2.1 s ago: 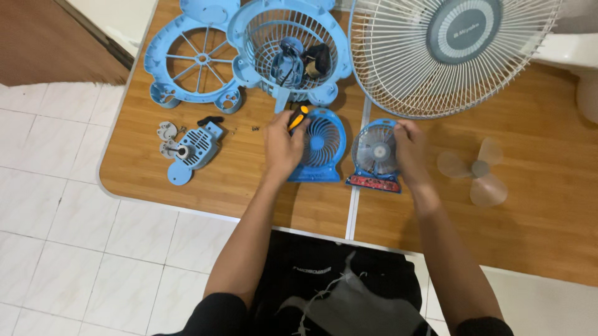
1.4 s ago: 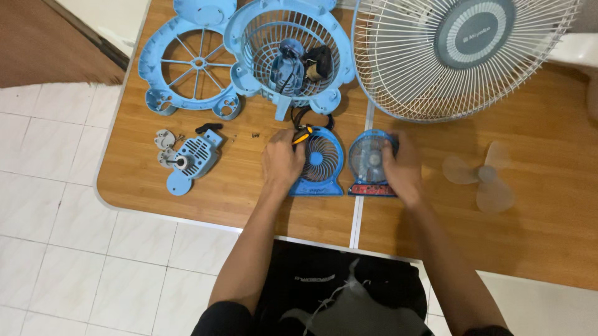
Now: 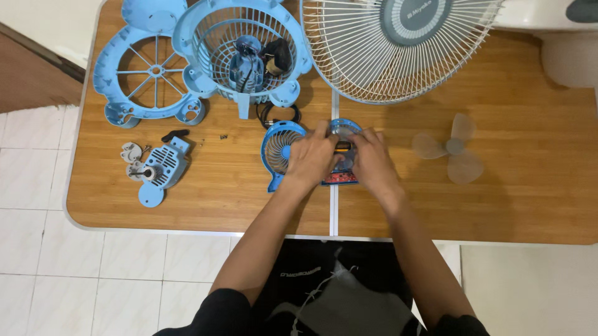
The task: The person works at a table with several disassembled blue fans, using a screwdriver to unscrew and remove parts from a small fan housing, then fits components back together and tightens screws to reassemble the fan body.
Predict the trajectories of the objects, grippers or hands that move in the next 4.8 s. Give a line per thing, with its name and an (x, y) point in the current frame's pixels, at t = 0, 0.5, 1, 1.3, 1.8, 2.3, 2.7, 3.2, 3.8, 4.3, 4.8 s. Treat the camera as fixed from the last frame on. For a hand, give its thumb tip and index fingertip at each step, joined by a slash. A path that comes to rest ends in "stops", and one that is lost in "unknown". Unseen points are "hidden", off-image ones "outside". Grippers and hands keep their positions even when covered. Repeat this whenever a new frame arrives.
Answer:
black and yellow screwdriver: (342, 147) (342, 145) (342, 147) (341, 149) (339, 144) (341, 142) (350, 143) (426, 131) (445, 134) (469, 131) (504, 139)
small blue fan housing with red battery: (343, 159) (342, 157) (344, 158) (342, 159) (342, 157) (345, 156) (354, 162) (371, 156) stops
small clear fan propeller: hidden hidden hidden hidden (343, 151) (346, 150) (356, 139) (420, 118) (434, 127) (452, 124) (482, 135)
translucent three-blade propeller: (454, 147) (454, 147) (454, 147) (454, 147) (454, 147) (454, 147) (454, 147) (454, 147) (460, 152) (471, 150) (492, 166)
left hand: (341, 161)/(335, 142) (337, 158)/(337, 139) (339, 160)/(338, 139) (340, 159)/(339, 139) (340, 158)/(341, 137) (340, 155)/(343, 135) (351, 158)/(349, 134) (431, 149)/(425, 117) (443, 150)/(445, 118) (466, 145)/(468, 114) (501, 148)/(495, 131)
right hand: (361, 154)/(347, 136) (361, 154)/(350, 135) (362, 155)/(357, 140) (360, 154)/(358, 141) (360, 146)/(359, 138) (359, 145)/(359, 134) (370, 139)/(368, 130) (439, 135)/(445, 127) (477, 166)/(485, 141) (491, 165)/(486, 139) (519, 188)/(515, 163)

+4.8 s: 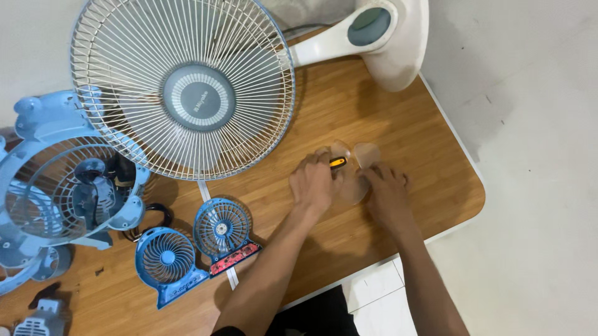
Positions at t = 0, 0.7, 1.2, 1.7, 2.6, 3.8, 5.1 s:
black and yellow screwdriver: (336, 162) (315, 166) (222, 195) (138, 251) (185, 256) (208, 234) (259, 224)
small blue fan front grille: (169, 263) (169, 263) (169, 263) (179, 253) (171, 246) (194, 226) (236, 201)
small blue fan housing with red battery: (223, 234) (223, 234) (223, 234) (211, 222) (207, 226) (232, 214) (278, 202)
small clear fan propeller: (337, 155) (327, 160) (318, 160) stops
translucent three-blade propeller: (363, 174) (376, 175) (376, 170) stops
left hand: (338, 171)/(327, 159) (319, 177)/(310, 150) (226, 200)/(219, 182) (143, 254)/(133, 248) (187, 263)/(177, 259) (210, 242)/(203, 233) (259, 238)/(249, 218)
right hand: (373, 194)/(360, 176) (348, 189)/(339, 169) (251, 199)/(235, 185) (189, 242)/(177, 233) (202, 254)/(197, 242) (231, 242)/(228, 227) (290, 239)/(278, 221)

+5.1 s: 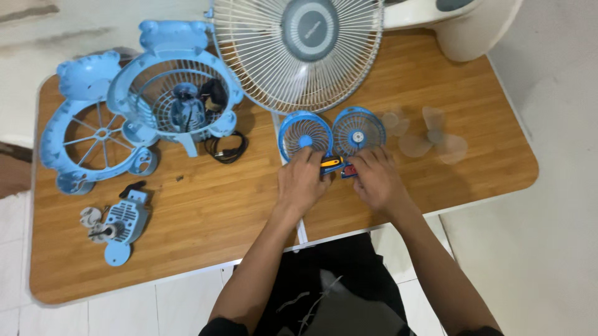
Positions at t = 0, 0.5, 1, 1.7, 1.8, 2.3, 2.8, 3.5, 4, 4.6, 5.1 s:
black and yellow screwdriver: (331, 162) (370, 159) (369, 153) (443, 140) (445, 137) (438, 114) (428, 114) (324, 134) (334, 134) (411, 151) (424, 153)
small blue fan front grille: (306, 144) (348, 140) (347, 140) (338, 147) (338, 147) (338, 147) (338, 147) (344, 146) (357, 144) (426, 161) (436, 164)
small blue fan housing with red battery: (358, 139) (410, 136) (416, 137) (467, 135) (469, 137) (478, 131) (472, 125) stops
translucent three-blade propeller: (435, 136) (435, 136) (435, 136) (422, 135) (420, 135) (414, 124) stops
left hand: (329, 175)/(323, 155) (367, 167)/(362, 153) (369, 167)/(364, 150) (439, 151)/(440, 135) (438, 150)/(442, 129) (436, 124)/(439, 104) (429, 123)/(429, 98) (326, 140)/(318, 121) (337, 140)/(331, 131) (410, 157)/(401, 147) (422, 161)/(410, 147)
right hand: (358, 180)/(351, 161) (404, 172)/(400, 152) (414, 170)/(408, 151) (467, 164)/(464, 143) (468, 165)/(467, 144) (480, 155)/(478, 135) (469, 152)/(471, 126) (350, 178)/(339, 157) (365, 175)/(357, 160) (440, 191)/(430, 175) (455, 192)/(444, 175)

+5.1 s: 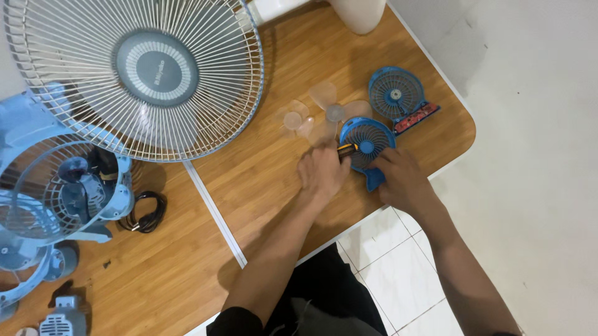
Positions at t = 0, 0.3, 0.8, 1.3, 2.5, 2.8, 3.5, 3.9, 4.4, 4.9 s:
black and yellow screwdriver: (347, 149) (345, 150) (283, 159) (179, 212) outside outside (12, 280) (16, 283) (42, 293) (46, 302)
light blue bear-shaped fan basket housing: (56, 184) (56, 184) (56, 184) (56, 184) (67, 199) (72, 195) (82, 207) (80, 210) (95, 217) (91, 228)
left hand: (347, 158)/(332, 146) (346, 159)/(334, 149) (288, 166)/(280, 161) (183, 214)/(176, 205) outside/(7, 267) (6, 260)/(0, 264) (32, 270)/(12, 273) (36, 276)/(24, 276) (60, 284)/(45, 284) (65, 296)/(50, 291)
right hand: (387, 182)/(371, 167) (388, 178)/(374, 164) (308, 171)/(296, 164) (201, 215)/(188, 211) (124, 200)/(124, 181) (145, 196)/(143, 182) (152, 200)/(145, 184) (151, 200)/(145, 186) (169, 212)/(162, 195) (162, 214)/(158, 175)

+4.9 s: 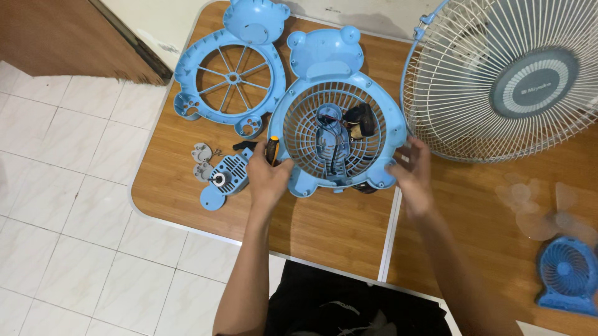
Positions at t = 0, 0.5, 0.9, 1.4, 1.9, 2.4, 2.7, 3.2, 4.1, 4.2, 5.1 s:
black and yellow screwdriver: (272, 150) (274, 148) (280, 152) (304, 146) (302, 157) (308, 155) (318, 145) (361, 134) (336, 148) stops
light blue bear-shaped fan basket housing: (337, 130) (339, 131) (347, 143) (370, 178) (371, 191) (371, 191) (375, 192) (376, 194) (369, 193) stops
left hand: (288, 159)/(276, 145) (291, 156)/(278, 143) (295, 154)/(279, 143) (315, 152)/(301, 146) (310, 161)/(301, 158) (313, 162)/(303, 158) (323, 155)/(311, 144) (354, 145)/(345, 135) (337, 152)/(335, 141) stops
right hand: (389, 167)/(409, 137) (382, 147)/(396, 118) (391, 156)/(407, 129) (411, 186)/(430, 167) (413, 173)/(423, 183) (412, 176)/(423, 182) (414, 165)/(421, 153) (371, 163)/(367, 154) (363, 170)/(356, 164) (358, 179)/(355, 168) (361, 174)/(353, 168)

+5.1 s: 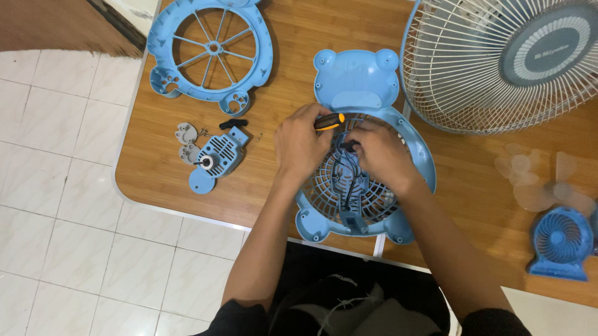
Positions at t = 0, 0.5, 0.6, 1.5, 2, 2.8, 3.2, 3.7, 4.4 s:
black and yellow screwdriver: (329, 121) (329, 122) (328, 122) (328, 123) (328, 123) (325, 122) (296, 96) (235, 99) (245, 117)
left hand: (330, 125)/(327, 115) (329, 126)/(327, 115) (329, 126)/(327, 115) (330, 127)/(328, 117) (331, 127)/(328, 118) (331, 126)/(327, 114) (319, 98)/(317, 97) (248, 106)/(250, 98) (260, 121)/(252, 120)
right hand: (356, 148)/(346, 141) (350, 158)/(346, 145) (352, 155)/(347, 142) (351, 154)/(344, 143) (352, 156)/(343, 145) (363, 130)/(361, 126) (349, 121)/(346, 119) (286, 116)/(279, 110) (286, 138)/(275, 118)

